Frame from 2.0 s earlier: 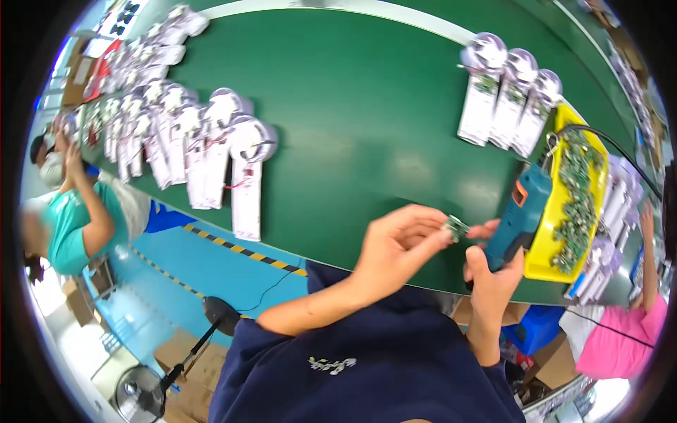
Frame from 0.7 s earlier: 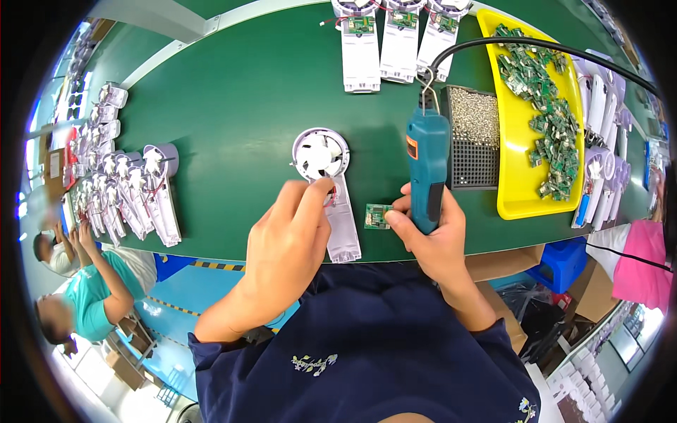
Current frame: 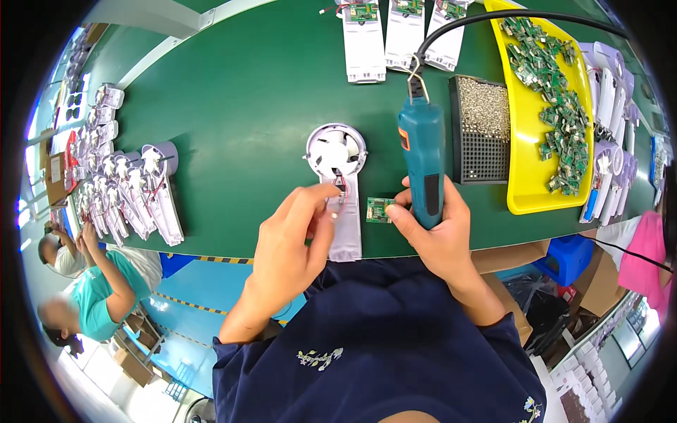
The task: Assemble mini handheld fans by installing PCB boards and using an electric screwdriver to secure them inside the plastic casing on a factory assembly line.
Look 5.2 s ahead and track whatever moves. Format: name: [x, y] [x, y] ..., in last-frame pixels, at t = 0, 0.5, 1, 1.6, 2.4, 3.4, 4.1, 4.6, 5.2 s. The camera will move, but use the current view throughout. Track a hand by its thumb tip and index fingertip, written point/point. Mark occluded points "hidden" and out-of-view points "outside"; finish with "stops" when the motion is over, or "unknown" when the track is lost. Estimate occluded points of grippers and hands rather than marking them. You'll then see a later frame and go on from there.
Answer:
teal electric screwdriver: [423, 164] [417, 154] [372, 140] [394, 125] [387, 123] [387, 127] [401, 120] [595, 244] [578, 231]
lilac mini fan casing: [341, 188] [337, 182] [346, 184] [348, 181] [347, 182] [347, 182] [344, 177] [417, 165] [427, 163]
small green circuit board: [380, 209] [368, 206] [343, 186] [343, 185] [344, 186] [345, 185] [345, 180] [421, 168] [430, 166]
left hand: [327, 212]/[331, 189] [316, 180]/[313, 176] [329, 178]/[323, 172] [331, 183]/[323, 172] [331, 184]/[328, 169] [331, 182]/[329, 169] [339, 193]/[336, 172] [408, 180]/[411, 155] [419, 179]/[424, 153]
right hand: [390, 210]/[405, 188] [382, 205]/[398, 183] [356, 189]/[374, 163] [353, 180]/[381, 154] [348, 174]/[379, 152] [352, 180]/[379, 152] [389, 176]/[399, 144] [600, 302]/[611, 207] [584, 299]/[588, 189]

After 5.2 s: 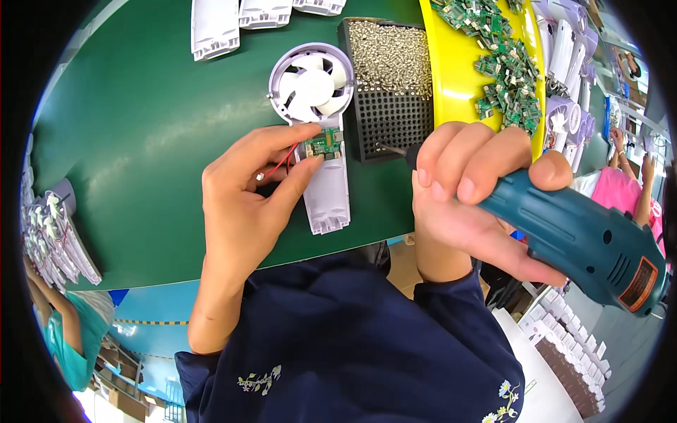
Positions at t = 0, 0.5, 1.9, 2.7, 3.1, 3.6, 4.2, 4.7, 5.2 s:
teal electric screwdriver: [545, 224] [543, 253] [585, 155] [530, 102] [367, 102] [364, 108] [343, 116] [393, 129] [326, 139]
lilac mini fan casing: [322, 140] [327, 140] [139, 100] [203, 3] [170, 15] stops
lilac mini fan casing: [66, 229] [66, 229] [66, 229] [66, 229] [66, 229] [66, 229] [91, 220] [259, 200] [269, 200]
small green circuit board: [323, 144] [328, 144] [133, 98] outside [175, 3] stops
small green circuit board: hidden hidden hidden hidden [296, 191] [295, 177] [284, 189] [321, 203] [274, 211]
left hand: [313, 162]/[314, 128] [317, 161]/[319, 126] [133, 109]/[134, 87] [193, 8]/outside [260, 203]/[261, 133] [166, 231]/[137, 217] [92, 214]/[87, 213] [247, 212]/[234, 212] [253, 192]/[239, 185]
right hand: [551, 303]/[568, 172] [545, 330]/[576, 200] [605, 173]/[570, 129] [496, 120]/[511, 113] [329, 182]/[332, 153] [297, 174]/[319, 128] [294, 185]/[308, 143] [332, 195]/[350, 156] [285, 211]/[306, 175]

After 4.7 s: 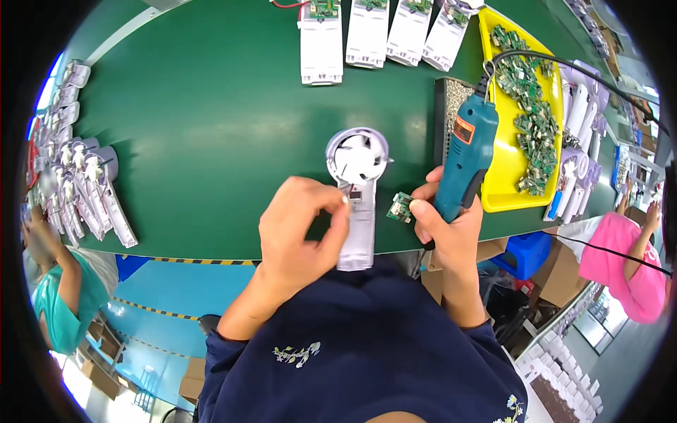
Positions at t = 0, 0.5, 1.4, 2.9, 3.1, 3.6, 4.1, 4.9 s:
teal electric screwdriver: [463, 161] [417, 159] [412, 142] [412, 150] [409, 149] [423, 142] [566, 241] [563, 200]
lilac mini fan casing: [358, 195] [362, 197] [364, 193] [365, 193] [365, 192] [354, 189] [404, 172] [403, 173]
small green circuit board: [401, 207] [365, 208] [364, 199] [367, 197] [366, 196] [356, 192] [404, 175] [402, 177]
left hand: [342, 203]/[339, 199] [349, 188]/[343, 179] [346, 183]/[344, 174] [347, 191]/[350, 180] [347, 191]/[351, 179] [350, 205]/[352, 180] [399, 186]/[403, 164] [396, 187]/[401, 161]
right hand: [412, 202]/[428, 175] [375, 208]/[395, 183] [375, 192]/[398, 171] [372, 194]/[392, 177] [372, 193]/[390, 176] [414, 191]/[415, 169] [574, 295]/[583, 207] [579, 250]/[579, 166]

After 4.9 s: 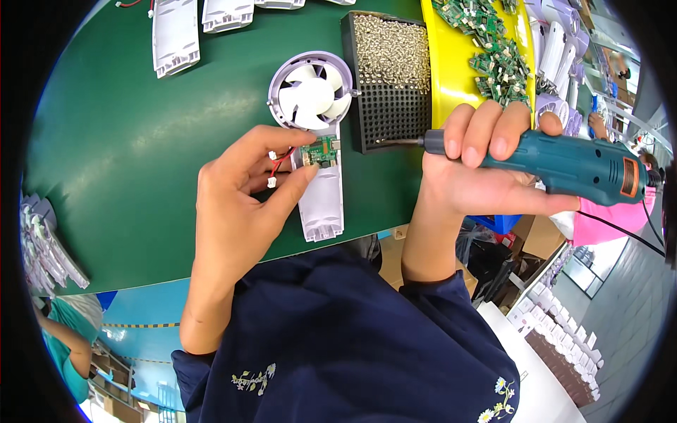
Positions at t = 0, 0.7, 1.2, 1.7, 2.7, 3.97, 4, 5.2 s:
teal electric screwdriver: [545, 162] [540, 240] [518, 299] [478, 320] [527, 77] [429, 106] [423, 103] [401, 121]
lilac mini fan casing: [318, 148] [320, 147] [323, 146] [326, 149] [120, 50] [130, 29] stops
lilac mini fan casing: [53, 242] [53, 242] [53, 242] [53, 242] [53, 242] [60, 243] [59, 244] [194, 175]
small green circuit board: [319, 152] [323, 151] [324, 149] [326, 153] [118, 44] [124, 20] stops
small green circuit board: hidden hidden hidden hidden hidden [370, 131] [366, 130] [346, 162]
left hand: [307, 169]/[306, 136] [312, 165]/[310, 136] [310, 168]/[314, 137] [313, 165]/[317, 139] [117, 58]/[122, 39] [68, 248]/[59, 246] [68, 250]/[59, 246] [216, 184]/[205, 183]
right hand: [568, 226]/[568, 116] [537, 310]/[554, 194] [520, 377]/[575, 282] [472, 384]/[483, 281] [499, 99]/[512, 91] [371, 137]/[375, 109] [366, 138]/[370, 110] [348, 166]/[357, 136]

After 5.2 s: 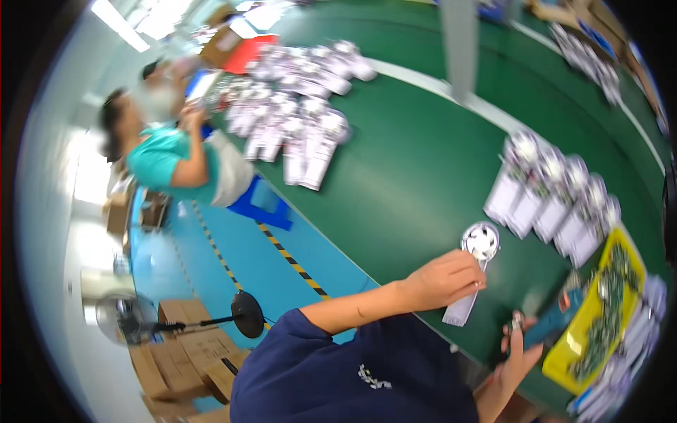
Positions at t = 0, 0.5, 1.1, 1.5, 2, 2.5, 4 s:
teal electric screwdriver: [550, 320] [545, 315] [528, 284] [528, 279] [529, 286] [538, 291] [582, 387]
lilac mini fan casing: [471, 271] [490, 292] [492, 296] [491, 294] [487, 297] [494, 301] [512, 303]
small green circuit board: [514, 325] [503, 318] [495, 296] [490, 297] [488, 299] hidden [513, 307]
left hand: [476, 285]/[477, 280] [483, 284]/[484, 279] [486, 287]/[487, 278] [487, 284]/[486, 277] [482, 291]/[483, 280] [481, 295]/[489, 286] [503, 313]/[514, 299]
right hand: [515, 327]/[526, 316] [503, 325]/[517, 315] [498, 303]/[515, 291] [497, 304]/[513, 293] [494, 300]/[509, 301] [499, 303]/[513, 297] outside/[592, 358]

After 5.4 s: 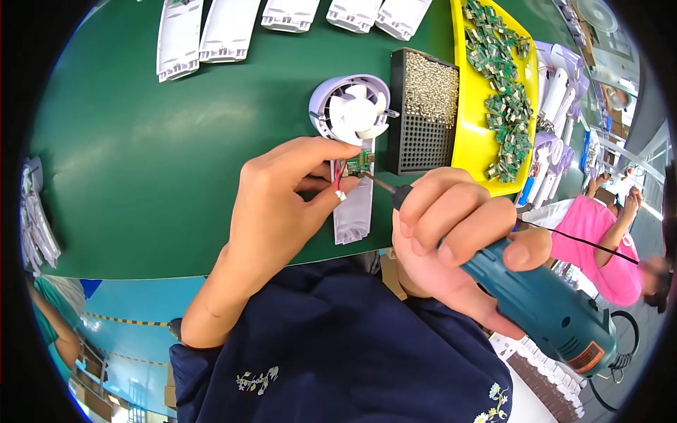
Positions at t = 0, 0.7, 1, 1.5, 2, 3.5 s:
teal electric screwdriver: [518, 291] [528, 279] [548, 229] [527, 130] [490, 108] [596, 193]
lilac mini fan casing: [353, 159] [358, 156] [231, 181] [117, 91] [146, 39] hidden
small green circuit board: [358, 163] [363, 160] [229, 181] [115, 89] [148, 34] hidden
left hand: [349, 181]/[351, 148] [349, 180]/[350, 149] [229, 198]/[225, 163] [114, 99]/[115, 79] [143, 43]/[146, 25] unknown
right hand: [509, 351]/[536, 257] [517, 328]/[516, 229] [542, 264]/[531, 200] [516, 146]/[499, 137] [470, 127]/[491, 124] [335, 32]/[256, 82]

